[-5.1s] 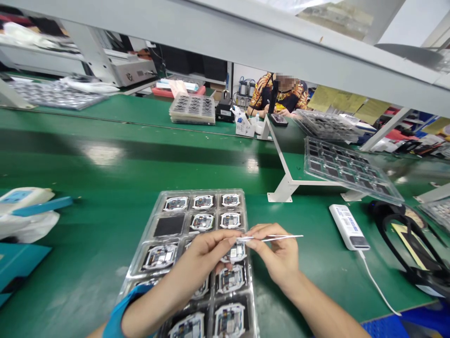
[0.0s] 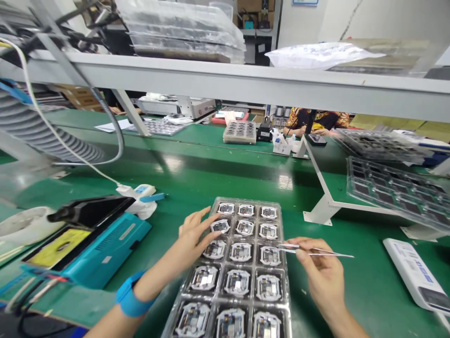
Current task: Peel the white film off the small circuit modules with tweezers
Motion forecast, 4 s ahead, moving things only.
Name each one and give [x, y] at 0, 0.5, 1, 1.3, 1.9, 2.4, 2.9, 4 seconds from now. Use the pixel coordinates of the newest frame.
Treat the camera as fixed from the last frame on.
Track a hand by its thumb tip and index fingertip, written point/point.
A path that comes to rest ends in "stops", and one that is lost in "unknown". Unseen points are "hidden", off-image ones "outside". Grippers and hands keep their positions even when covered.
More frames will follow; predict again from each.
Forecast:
metal tweezers: [314, 252] [312, 252] [317, 252] [317, 249] [311, 249] [318, 274] [315, 257] [314, 260]
small white circuit module: [214, 250] [214, 250] [250, 251] [278, 252] [279, 255] [273, 257] stops
left hand: [214, 229]/[220, 218] [213, 246]/[210, 248] unknown
right hand: [297, 249]/[301, 250] [294, 251]/[299, 250] [298, 251]/[303, 250] [301, 247]/[306, 247] [293, 247]/[298, 249] [289, 264]/[290, 266] [290, 254]/[295, 254] [288, 255]/[291, 255]

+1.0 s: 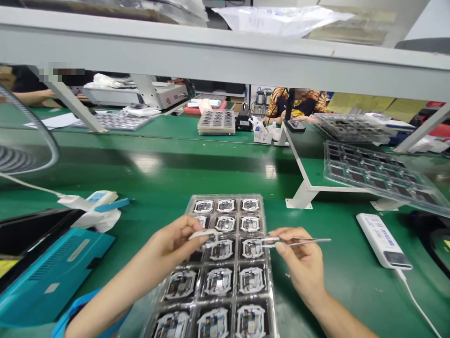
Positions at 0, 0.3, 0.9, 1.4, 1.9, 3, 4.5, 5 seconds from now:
metal tweezers: [295, 241] [296, 238] [290, 239] [296, 265] [293, 246] [293, 249] [296, 244] [294, 248]
small white circuit module: [229, 250] [257, 247] [259, 250] [253, 253] [254, 254] [256, 254] [242, 252] [188, 253]
right hand: [277, 243]/[282, 241] [280, 239]/[285, 238] [272, 240]/[277, 241] [267, 259]/[267, 261] [269, 247]/[274, 247] [268, 248]/[270, 249] [275, 244]/[279, 243] [273, 248]/[277, 246]

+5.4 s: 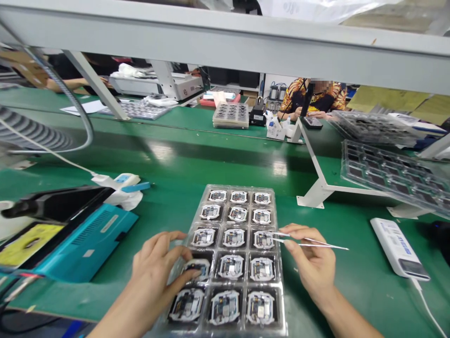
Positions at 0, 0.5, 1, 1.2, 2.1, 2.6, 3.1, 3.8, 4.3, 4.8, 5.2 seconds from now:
metal tweezers: [308, 241] [307, 234] [306, 232] [305, 238] [307, 240] [304, 236] [304, 237] [305, 243] [308, 230] [306, 233] [305, 235]
small white circuit module: [196, 269] [261, 240] [271, 242] [269, 243] [268, 246] [268, 244] [266, 241] [263, 240] [244, 246] [194, 267] [194, 267]
left hand: [193, 263]/[189, 263] [269, 237]/[271, 228] [278, 227]/[284, 230] [278, 227]/[282, 230] [278, 234]/[281, 239] [279, 236]/[280, 239] [277, 239]/[278, 236] [271, 231]/[275, 233] [249, 257]/[248, 240] [188, 277]/[195, 262] [186, 304]/[177, 306]
right hand: [286, 241]/[291, 238] [292, 233]/[297, 232] [288, 232]/[293, 232] [286, 238]/[291, 238] [283, 238]/[289, 238] [281, 238]/[287, 236] [282, 237]/[285, 237] [280, 239]/[284, 238] [293, 230]/[297, 229] [290, 233]/[294, 231] [288, 234]/[292, 232]

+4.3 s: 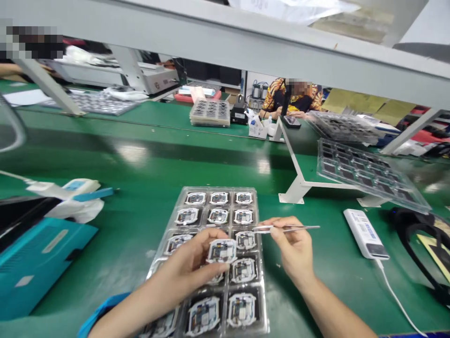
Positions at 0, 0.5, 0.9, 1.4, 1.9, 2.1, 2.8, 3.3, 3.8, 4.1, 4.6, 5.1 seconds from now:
metal tweezers: [285, 228] [283, 231] [282, 233] [289, 227] [290, 242] [291, 241] [284, 230] [289, 250] [284, 234] stops
small white circuit module: [222, 252] [165, 282] stops
small white circuit module: hidden [157, 325] [154, 334] [242, 237] [252, 241] [253, 240] [253, 242] [247, 246] [249, 245] [247, 243] stops
left hand: [227, 262]/[227, 244] [158, 294]/[168, 275] [156, 325]/[145, 330] [249, 235]/[253, 225] [256, 226]/[262, 229] [258, 228]/[263, 230] [257, 226]/[263, 230] [258, 231]/[259, 234] [258, 231]/[260, 237] [259, 229]/[259, 236] [257, 233]/[259, 235] [251, 233]/[256, 230]
right hand: [271, 229]/[275, 228] [268, 233]/[273, 230] [266, 233]/[270, 231] [279, 226]/[282, 227] [266, 236]/[271, 238] [268, 233]/[271, 236] [265, 229]/[268, 230] [261, 246]/[264, 248] [262, 237]/[268, 237] [259, 238]/[263, 236] [260, 237]/[262, 239] [261, 237]/[265, 236]

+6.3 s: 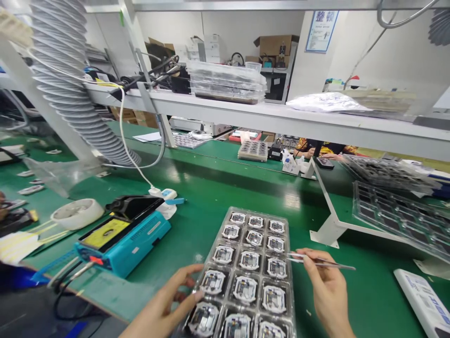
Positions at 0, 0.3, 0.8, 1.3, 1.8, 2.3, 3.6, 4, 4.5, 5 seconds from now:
metal tweezers: [321, 262] [324, 260] [338, 262] [338, 258] [332, 256] [328, 255] [320, 272] [321, 268] [316, 266] [316, 262]
clear plastic tray of modules: [250, 261] [257, 255] [257, 191] [254, 182] [261, 181] stops
small white circuit module: hidden hidden [277, 226] [277, 226] [277, 226] [280, 227] [283, 263] [285, 264] stops
left hand: [204, 290]/[208, 271] [221, 254]/[219, 253] [235, 192]/[237, 193] [255, 181]/[253, 182] [278, 228]/[275, 231] [280, 228]/[279, 230] [292, 255]/[292, 259] [290, 254]/[292, 260] [291, 255]/[292, 261] [291, 259]/[292, 261]
right hand: [305, 257]/[305, 257] [309, 256]/[309, 258] [322, 255]/[323, 257] [322, 252]/[325, 253] [317, 252]/[319, 252] [315, 251]/[317, 249] [296, 266]/[298, 266] [298, 262]/[301, 263] [295, 261]/[297, 261] [296, 258]/[300, 259]

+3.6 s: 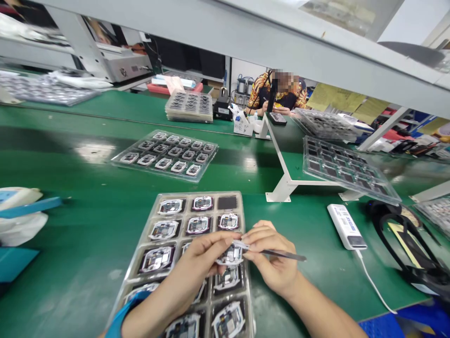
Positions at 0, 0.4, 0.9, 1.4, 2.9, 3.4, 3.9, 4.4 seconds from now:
metal tweezers: [273, 252] [273, 244] [269, 242] [269, 237] [279, 230] [279, 231] [275, 231] [270, 231]
small white circuit module: [231, 253] [234, 253] [234, 252] [235, 250] [230, 202] stops
small white circuit module: [228, 222] [228, 222] [228, 222] [228, 222] [228, 222] [231, 221] [237, 243] [237, 249]
left hand: [242, 239]/[244, 238] [240, 238]/[244, 239] [242, 239]/[245, 240] [242, 242]/[245, 239] [229, 206]/[230, 196] [225, 221]/[224, 223] [245, 241]/[244, 232] [238, 235]/[245, 237]
right hand: [247, 253]/[248, 255] [249, 246]/[252, 247] [247, 243]/[248, 244] [248, 239]/[251, 240] [257, 230]/[261, 228] [258, 231]/[262, 229] [255, 233]/[259, 231] [253, 235]/[256, 234]

